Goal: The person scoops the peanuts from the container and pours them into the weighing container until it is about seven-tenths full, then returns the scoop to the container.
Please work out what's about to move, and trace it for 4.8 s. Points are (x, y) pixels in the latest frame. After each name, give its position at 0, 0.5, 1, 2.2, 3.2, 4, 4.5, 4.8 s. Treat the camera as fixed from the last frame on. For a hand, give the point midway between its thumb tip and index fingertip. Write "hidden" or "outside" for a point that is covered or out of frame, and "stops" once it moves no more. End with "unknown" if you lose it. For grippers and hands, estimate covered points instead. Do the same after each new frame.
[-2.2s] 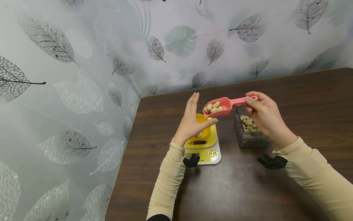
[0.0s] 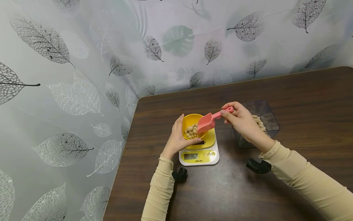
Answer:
pink plastic scoop: (211, 120) (211, 120) (219, 108) (266, 106) (268, 111) (266, 113) (264, 114) (259, 115)
right hand: (223, 110) (224, 109) (235, 97) (284, 91) (270, 96) (272, 98) (268, 99) (258, 103)

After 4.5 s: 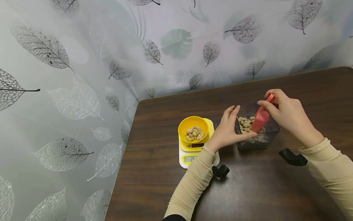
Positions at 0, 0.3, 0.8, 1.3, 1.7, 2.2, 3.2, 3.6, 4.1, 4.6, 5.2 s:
pink plastic scoop: (263, 115) (258, 116) (256, 118) (256, 118) (256, 117) (255, 116) (256, 117) (255, 117) (259, 117) (265, 117) (269, 119)
scoopful of peanuts: hidden hidden hidden hidden hidden hidden hidden (245, 122) (247, 122) (249, 120) (252, 122)
right hand: (266, 100) (257, 105) (262, 110) (262, 109) (265, 108) (266, 108) (269, 107) (271, 108) (277, 109) (286, 111) (289, 113)

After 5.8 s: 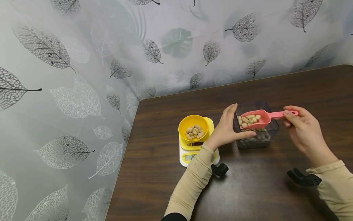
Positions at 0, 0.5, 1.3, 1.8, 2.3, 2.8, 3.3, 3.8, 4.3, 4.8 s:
pink plastic scoop: (266, 117) (268, 117) (263, 107) (246, 103) (224, 107) (215, 113) (214, 115) (215, 118) stops
scoopful of peanuts: (250, 120) (253, 119) (247, 110) (232, 107) (211, 110) (206, 116) (205, 119) (202, 125) hidden hidden
right hand: (285, 111) (289, 111) (285, 100) (267, 95) (243, 98) (230, 104) (227, 106) stops

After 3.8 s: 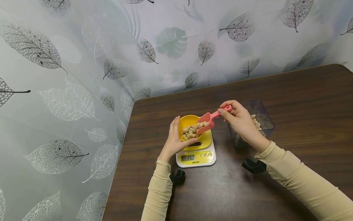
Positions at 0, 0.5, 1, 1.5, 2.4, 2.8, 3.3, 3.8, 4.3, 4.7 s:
pink plastic scoop: (211, 118) (211, 119) (210, 119) (222, 108) (257, 99) (263, 102) (262, 107) (260, 114) (261, 117) (261, 118)
left hand: (189, 127) (189, 127) (189, 124) (196, 117) (237, 111) (245, 114) stops
right hand: (221, 109) (222, 109) (221, 108) (237, 97) (276, 85) (278, 85) (264, 89) (264, 99) (270, 105) (270, 106)

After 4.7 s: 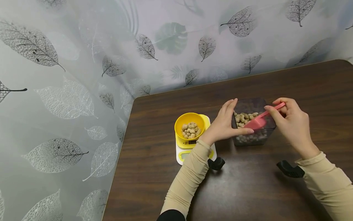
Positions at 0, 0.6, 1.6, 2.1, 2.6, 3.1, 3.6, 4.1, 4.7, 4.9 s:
pink plastic scoop: (262, 118) (256, 117) (255, 115) (256, 115) (260, 111) (265, 110) (257, 114) (261, 114) (266, 113) (267, 113)
scoopful of peanuts: hidden hidden (244, 122) (245, 122) (246, 118) (247, 117) (243, 122) (243, 121) (249, 116) (250, 116)
right hand: (272, 106) (267, 108) (268, 107) (269, 105) (277, 100) (284, 100) (273, 105) (280, 104) (286, 107) (287, 106)

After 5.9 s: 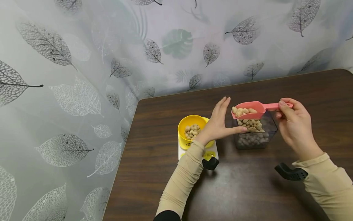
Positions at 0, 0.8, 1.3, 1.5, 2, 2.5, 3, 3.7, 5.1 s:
pink plastic scoop: (260, 109) (223, 110) (215, 114) (213, 116) (212, 117) (211, 116) (210, 117) (224, 105) (264, 113)
scoopful of peanuts: (243, 111) (210, 113) (203, 119) (202, 121) (196, 126) hidden hidden hidden hidden
left hand: (238, 112) (202, 115) (193, 122) (193, 124) (193, 126) (193, 127) (191, 126) (197, 117) (248, 117)
right hand: (282, 101) (243, 100) (230, 104) (226, 105) (222, 107) (223, 107) (223, 108) (242, 95) (273, 102)

